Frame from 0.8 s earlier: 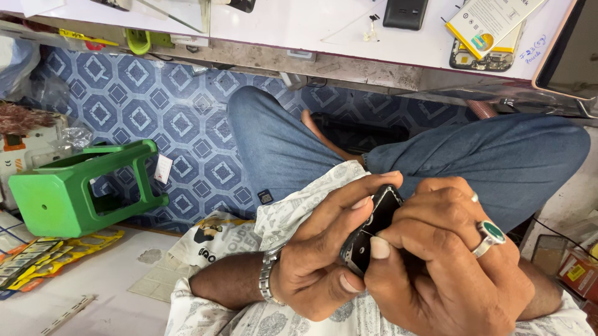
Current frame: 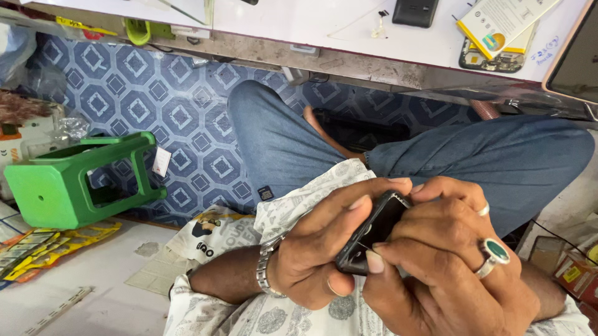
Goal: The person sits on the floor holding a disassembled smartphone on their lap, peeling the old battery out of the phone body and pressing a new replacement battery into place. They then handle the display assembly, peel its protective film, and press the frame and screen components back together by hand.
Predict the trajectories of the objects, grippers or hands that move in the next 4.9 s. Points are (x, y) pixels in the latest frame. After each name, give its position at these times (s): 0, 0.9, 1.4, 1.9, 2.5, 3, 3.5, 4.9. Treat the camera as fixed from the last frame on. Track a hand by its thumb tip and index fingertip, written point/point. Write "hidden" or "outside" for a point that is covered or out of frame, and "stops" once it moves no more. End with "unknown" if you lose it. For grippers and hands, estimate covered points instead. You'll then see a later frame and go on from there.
black smartphone: (376, 231) (374, 259) (372, 262) (366, 258) (362, 258) stops
thin metal scraping tool: (366, 246) (390, 229) (387, 225) (382, 225) (376, 234) (375, 227) (381, 224) (380, 223)
left hand: (340, 297)/(363, 205) (331, 317)/(374, 201) (330, 322)/(373, 206) (330, 318)/(372, 206) (327, 317)/(369, 208) (325, 309)/(365, 206) stops
right hand: (371, 240)/(389, 243) (394, 229)/(419, 221) (396, 219)/(417, 217) (397, 218)/(409, 213) (387, 223)/(401, 219) (396, 221)/(407, 218) (398, 220)/(409, 216) (396, 218)/(404, 214)

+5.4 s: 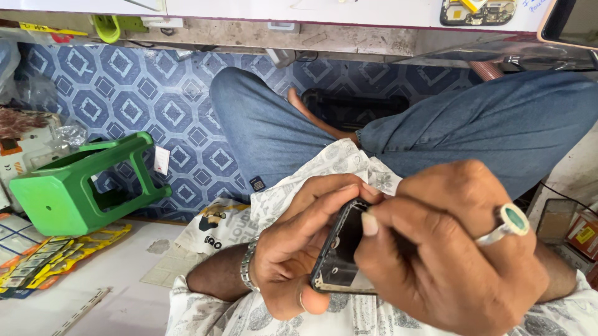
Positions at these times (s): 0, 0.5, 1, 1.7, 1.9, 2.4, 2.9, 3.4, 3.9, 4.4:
black smartphone: (343, 250) (343, 249) (344, 249) (344, 251) (343, 252) (345, 252) (349, 250) (345, 250) (368, 248) (368, 281)
thin metal scraping tool: (361, 210) hidden hidden (353, 227) (355, 228) (359, 219) (364, 210) (358, 224) hidden hidden
left hand: (308, 308)/(350, 191) (310, 308)/(351, 190) (312, 305)/(353, 190) (311, 307)/(352, 192) (311, 309)/(352, 194) (314, 309)/(351, 192) (314, 307)/(354, 191) (315, 308)/(352, 191) (310, 299)/(353, 181) (295, 315)/(386, 216)
right hand: (376, 208)/(381, 204) (375, 209)/(384, 204) (376, 205)/(384, 199) (376, 208)/(379, 199) (376, 208)/(384, 202) (373, 206)/(380, 199) (383, 213)/(381, 203) (385, 204)/(387, 196) (414, 209)/(436, 206) (461, 232)/(476, 219)

